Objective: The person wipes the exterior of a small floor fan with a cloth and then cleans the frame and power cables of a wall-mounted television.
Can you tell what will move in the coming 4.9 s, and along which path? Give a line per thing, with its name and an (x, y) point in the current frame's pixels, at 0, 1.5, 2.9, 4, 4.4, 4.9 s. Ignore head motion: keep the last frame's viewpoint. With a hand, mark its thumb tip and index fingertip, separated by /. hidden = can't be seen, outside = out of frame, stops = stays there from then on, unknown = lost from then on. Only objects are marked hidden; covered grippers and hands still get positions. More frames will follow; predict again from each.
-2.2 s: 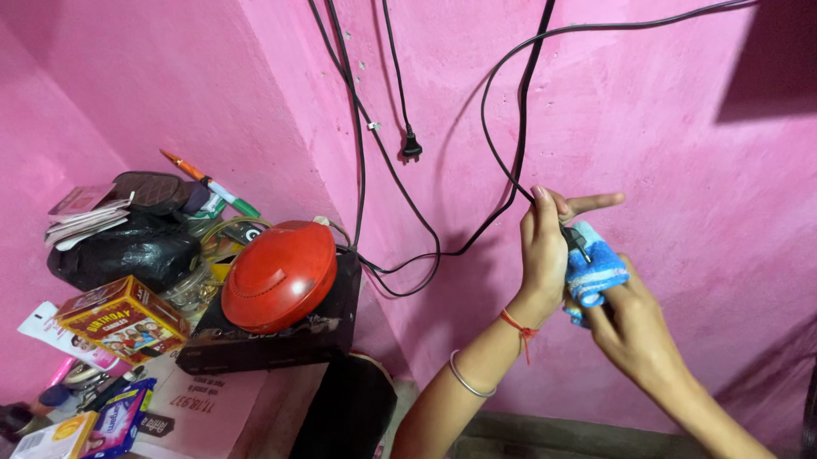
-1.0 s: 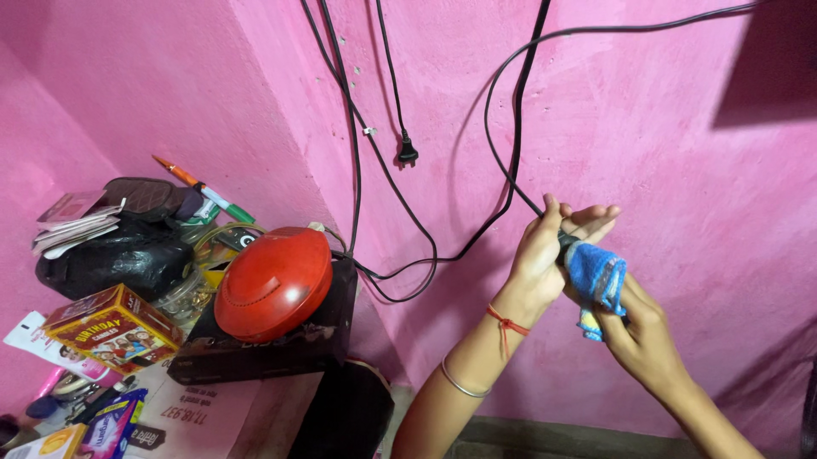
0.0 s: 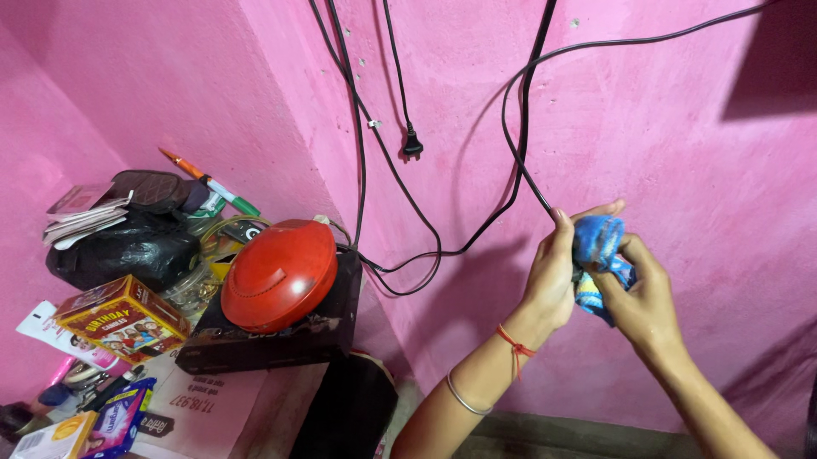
blue multicolored cloth: (597, 255) (576, 237) (558, 265) (555, 265) (559, 260) (586, 250)
black power cord with two-pin plug: (513, 82) (506, 118) (557, 157) (557, 154) (557, 151) (587, 173)
left hand: (556, 208)/(613, 208) (547, 225)/(585, 225) (531, 292)/(536, 289) (526, 289)/(531, 285) (536, 286)/(541, 275) (540, 303)/(538, 300)
right hand: (594, 273)/(598, 251) (577, 244)/(581, 240) (552, 255)/(547, 254) (545, 256)/(542, 254) (553, 248)/(549, 252) (583, 229)/(567, 239)

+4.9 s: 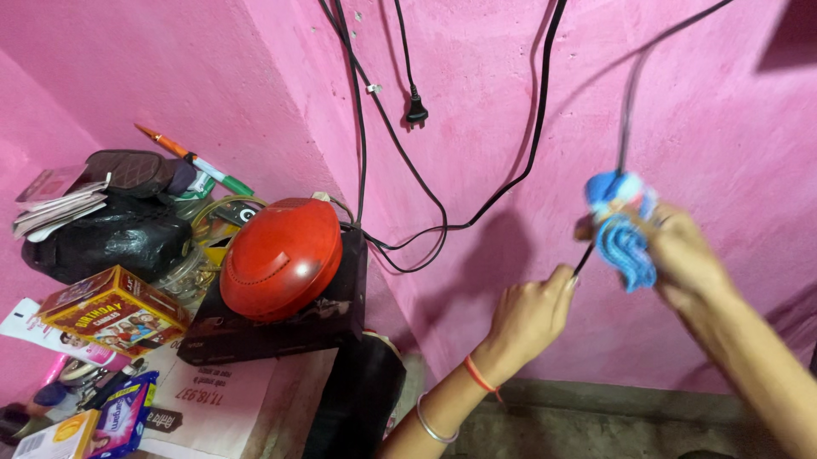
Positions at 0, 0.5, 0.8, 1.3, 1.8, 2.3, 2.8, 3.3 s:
blue multicolored cloth: (622, 227) (608, 223) (598, 222) (694, 145) (720, 114) outside outside outside
black power cord with two-pin plug: (624, 140) (628, 152) (616, 159) (608, 204) (644, 178) (674, 167) (691, 187) (696, 25)
left hand: (569, 286)/(565, 283) (554, 300)/(559, 304) (564, 263)/(577, 271) (584, 238)/(589, 246) (624, 196)/(633, 200) (662, 193)/(668, 202) (750, 78)/(756, 92) (677, 37)/(674, 50)
right hand: (619, 204)/(598, 215) (611, 199)/(588, 205) (597, 198)/(578, 208) (696, 125)/(672, 131) (725, 88)/(696, 101) outside/(793, 30) outside outside

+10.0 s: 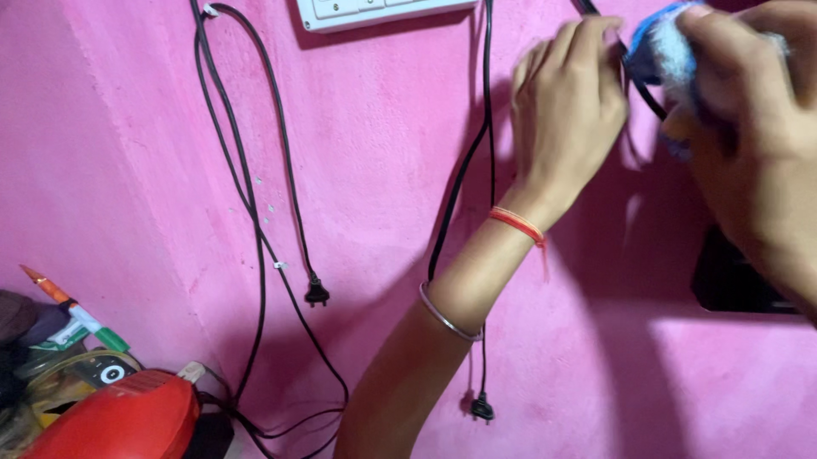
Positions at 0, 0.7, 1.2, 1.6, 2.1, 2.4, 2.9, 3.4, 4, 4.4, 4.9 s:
blue multicolored cloth: (670, 64) outside outside (778, 227) (798, 160) outside outside (789, 166) (794, 248) outside outside
left hand: (605, 68)/(603, 27) outside (777, 201)/(767, 180) (739, 193)/(726, 184) (726, 189)/(737, 129) (735, 85)/(759, 26) (748, 139)/(740, 89) (721, 242)/(718, 198) (721, 327)/(712, 276) (747, 253)/(745, 202) (732, 308)/(735, 248)
right hand: (695, 113)/(704, 43) outside outside (805, 227)/outside (711, 195)/(779, 125) (730, 98)/(797, 12) (734, 129)/(788, 34) (712, 212)/(754, 148) (716, 296)/(726, 237) (736, 239)/(771, 158) (720, 281)/(754, 209)

